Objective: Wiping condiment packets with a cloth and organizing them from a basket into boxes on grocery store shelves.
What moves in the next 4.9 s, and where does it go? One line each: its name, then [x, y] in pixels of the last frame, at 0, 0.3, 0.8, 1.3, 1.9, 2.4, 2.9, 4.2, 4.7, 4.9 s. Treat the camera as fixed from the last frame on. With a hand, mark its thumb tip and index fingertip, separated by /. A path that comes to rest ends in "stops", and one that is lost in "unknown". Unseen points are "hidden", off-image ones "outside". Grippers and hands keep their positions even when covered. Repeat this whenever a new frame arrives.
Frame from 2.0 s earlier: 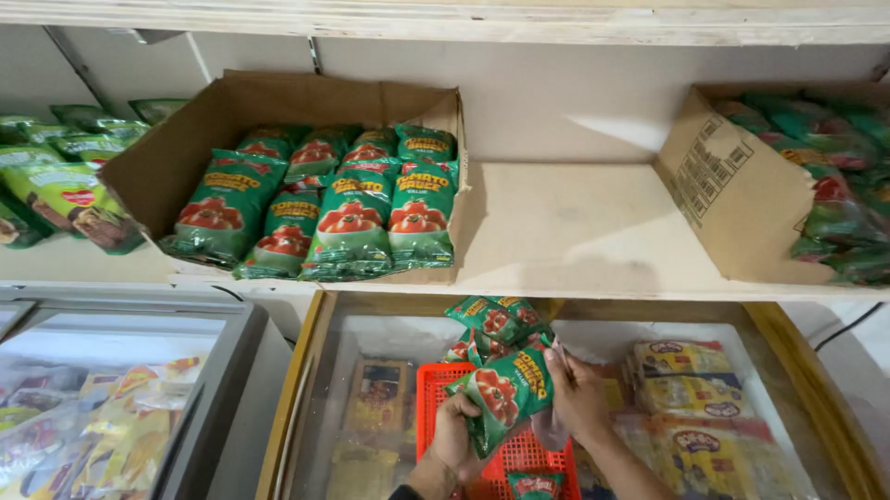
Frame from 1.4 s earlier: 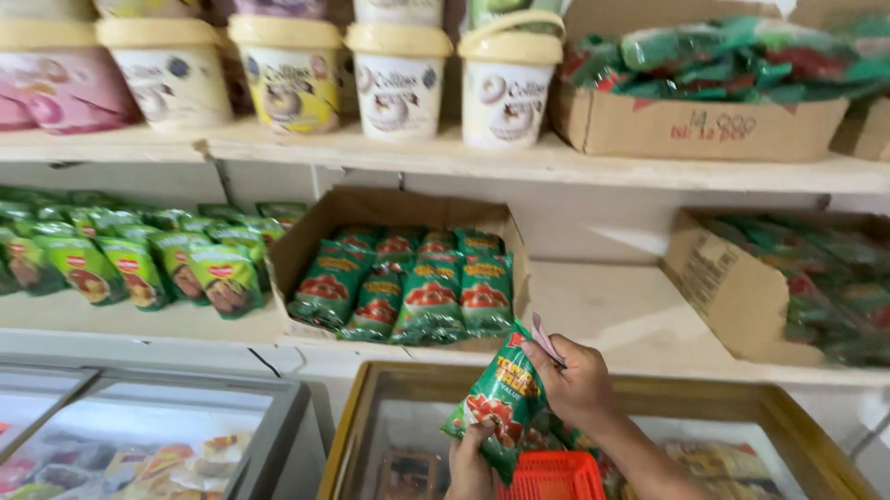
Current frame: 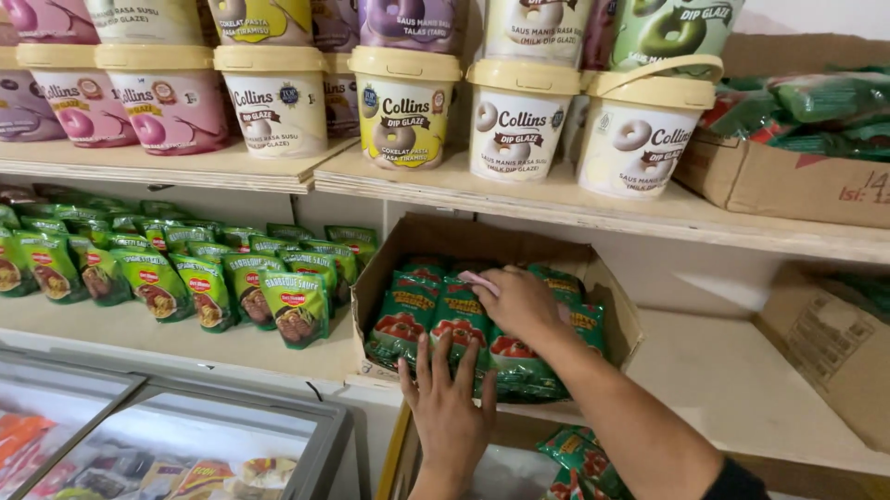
pink cloth: [481, 283] [518, 357] outside outside outside outside outside outside outside outside
green tomato sauce packet: [459, 322] [478, 342] stops
left hand: [488, 371]/[473, 341] [549, 432]/[546, 410] outside outside outside outside outside outside outside [603, 498]/[633, 499]
right hand: [474, 293]/[477, 285] [518, 362]/[519, 341] outside outside outside outside outside outside outside outside

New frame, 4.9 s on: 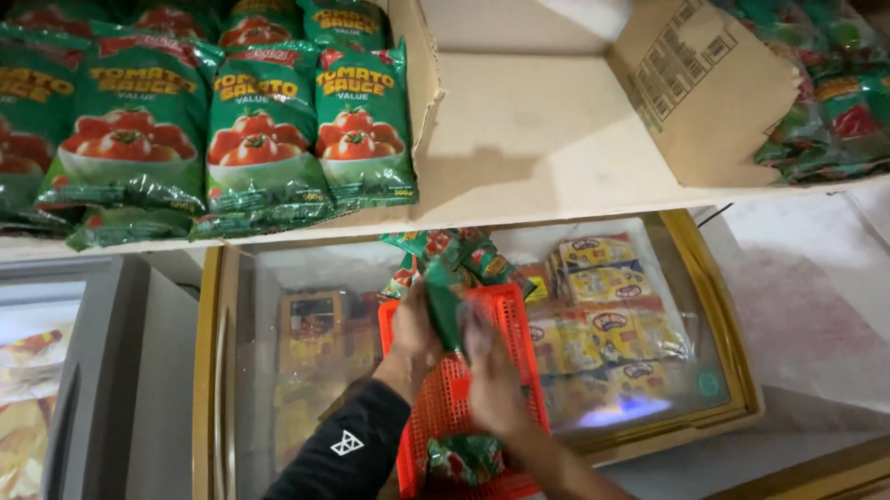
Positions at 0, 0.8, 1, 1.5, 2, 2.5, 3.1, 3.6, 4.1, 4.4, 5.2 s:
pink cloth: [476, 333] [512, 299] [513, 311] [503, 277] [443, 333] [452, 352] [479, 386] [468, 410] hidden hidden [288, 204]
green tomato sauce packet: [445, 306] [461, 319] [468, 337] [490, 350] [464, 311] [460, 297] [471, 331] [471, 358] [411, 297] [384, 258] [334, 45]
left hand: [424, 280]/[453, 274] [479, 350]/[485, 332] [475, 354]/[479, 336] [468, 384]/[493, 335] [411, 299]/[449, 307] [416, 277]/[462, 279] [457, 299]/[481, 314] [462, 335]/[482, 357] [389, 294]/[400, 271] [361, 230]/[383, 219] outside
right hand: [465, 340]/[454, 334] [531, 278]/[538, 246] [511, 275]/[507, 251] [520, 254]/[518, 250] [453, 371]/[447, 338] [449, 387]/[449, 345] [492, 335]/[467, 328] [498, 371]/[466, 365] [442, 317]/[416, 301] [427, 284]/[385, 252] [351, 83]/[301, 112]

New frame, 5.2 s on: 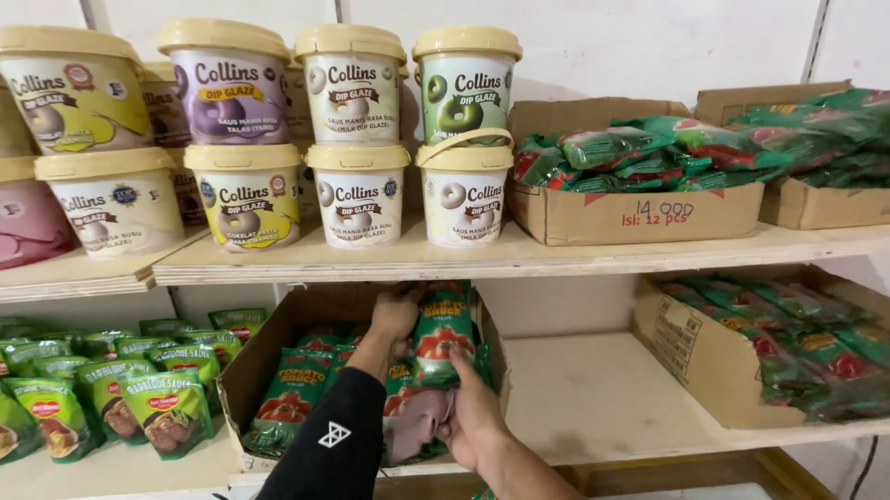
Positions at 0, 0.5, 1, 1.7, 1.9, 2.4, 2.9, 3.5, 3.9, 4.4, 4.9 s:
pink cloth: [416, 422] [431, 365] [453, 374] [482, 384] [513, 413] outside outside outside outside outside outside
green tomato sauce packet: [444, 333] [461, 324] [459, 333] [451, 345] stops
left hand: [421, 284]/[420, 282] [448, 289]/[434, 271] [449, 295]/[426, 279] [480, 326]/[479, 318] [502, 379]/[504, 368] outside outside outside outside outside outside
right hand: [453, 351]/[426, 369] [466, 347]/[453, 342] [455, 373]/[448, 362] [479, 391]/[477, 368] [508, 433]/[500, 398] outside outside outside outside outside outside

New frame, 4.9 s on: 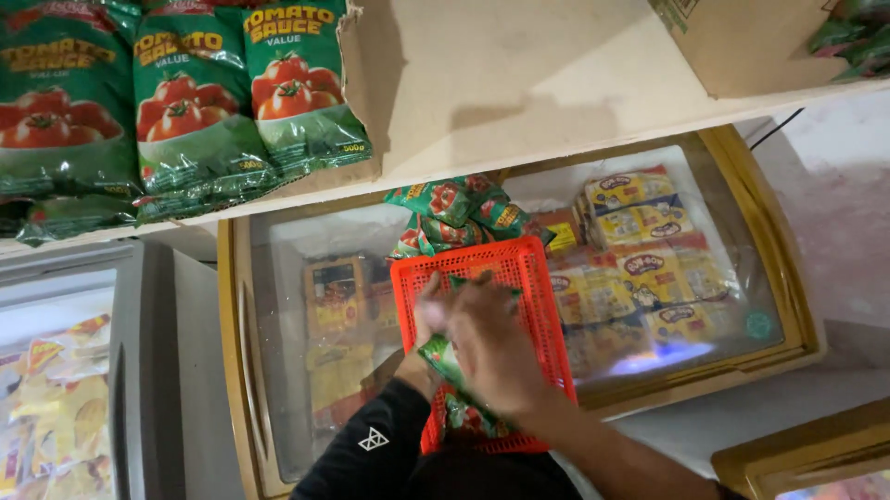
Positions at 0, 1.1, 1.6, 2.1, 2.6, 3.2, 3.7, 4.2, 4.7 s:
pink cloth: [437, 314] hidden hidden [537, 312] [469, 306] [483, 293] [501, 333] [509, 409] [467, 395]
green tomato sauce packet: [462, 340] [468, 302] [472, 289] [439, 253] [491, 330] [459, 354] [467, 294] [480, 340] [428, 323]
left hand: [439, 271]/[493, 275] [441, 264]/[480, 277] [443, 259]/[481, 262] [405, 226]/[455, 213] [476, 263]/[508, 277] [474, 268]/[506, 275] [437, 253]/[485, 254] [460, 300]/[494, 309] [393, 270]/[429, 265]
right hand: [466, 323]/[461, 310] [489, 283]/[473, 283] [507, 281]/[490, 284] [617, 254]/[606, 260] [482, 267]/[477, 241] [508, 241]/[513, 234] [486, 268]/[514, 242] [507, 330]/[479, 333] [464, 312]/[441, 317]

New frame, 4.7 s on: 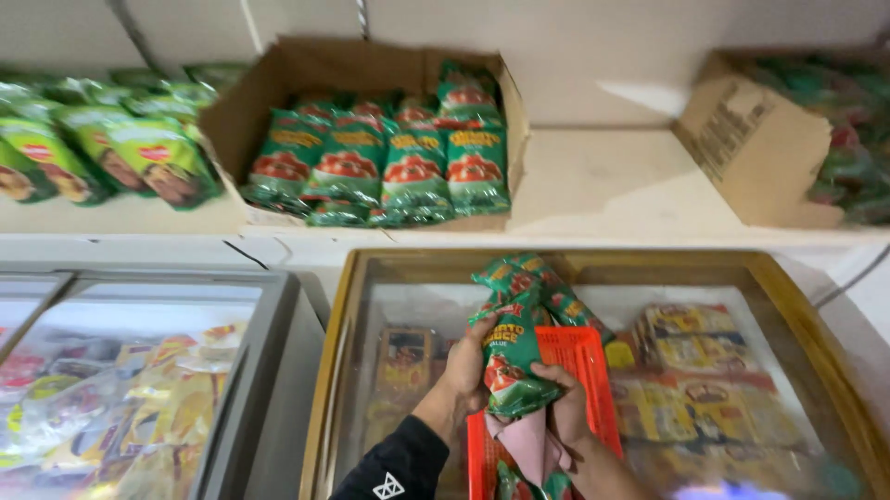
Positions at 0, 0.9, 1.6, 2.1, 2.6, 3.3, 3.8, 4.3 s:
pink cloth: [530, 442] [402, 304] [404, 207] [402, 200] [429, 220] [538, 375] outside [597, 470]
green tomato sauce packet: [512, 358] [361, 164] [409, 120] [418, 140] [409, 106] [417, 113] hidden hidden
green tomato sauce packet: [521, 483] [521, 483] [521, 483] [521, 483] [521, 483] [521, 483] outside [532, 459]
left hand: [491, 315]/[517, 320] [340, 97]/[355, 116] [391, 64]/[392, 58] [433, 120]/[421, 95] [421, 104]/[418, 95] [511, 304]/[519, 287] [533, 459]/[534, 442] [535, 411]/[552, 431]
right hand: [537, 366]/[517, 368] [384, 207]/[373, 245] [417, 143]/[396, 153] [416, 141]/[396, 152] [423, 145]/[431, 127] [520, 315]/[518, 311] outside/[557, 490] [540, 415]/[541, 418]

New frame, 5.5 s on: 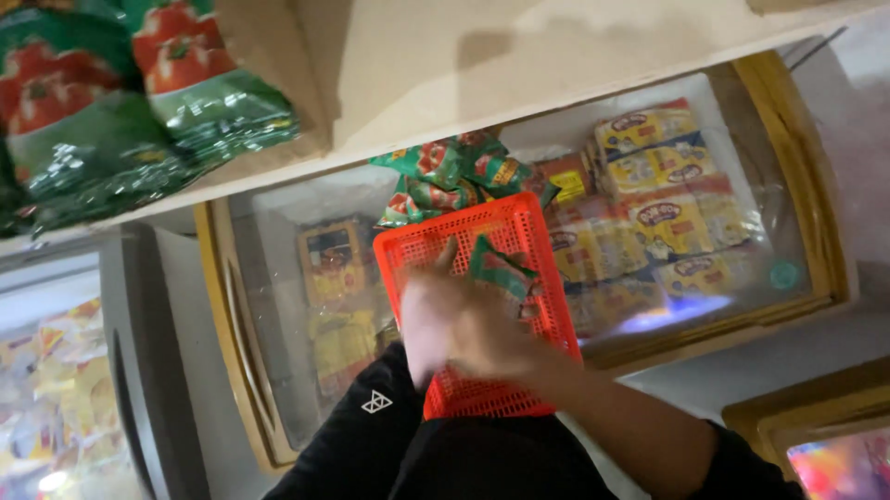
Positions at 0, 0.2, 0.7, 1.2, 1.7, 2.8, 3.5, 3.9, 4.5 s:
pink cloth: [424, 328] [450, 254] [449, 224] [430, 213] [476, 222] [493, 257] [450, 267] [277, 232] [76, 112]
green tomato sauce packet: [498, 285] [455, 323] [455, 302] [456, 273] [449, 292] [467, 240] [382, 320] [28, 336] outside
left hand: [440, 233]/[506, 254] [427, 236]/[495, 257] [427, 237]/[486, 261] [435, 226]/[452, 227] [448, 231]/[468, 218] [460, 230]/[486, 226] [381, 237]/[395, 231] [63, 150]/[140, 158] outside
right hand: [424, 331]/[414, 278] [467, 256]/[446, 216] [450, 254]/[435, 247] [454, 256]/[432, 239] [448, 260]/[445, 218] [471, 275]/[495, 246] [422, 272]/[436, 247] [231, 262]/[258, 213] [17, 61]/[32, 47]

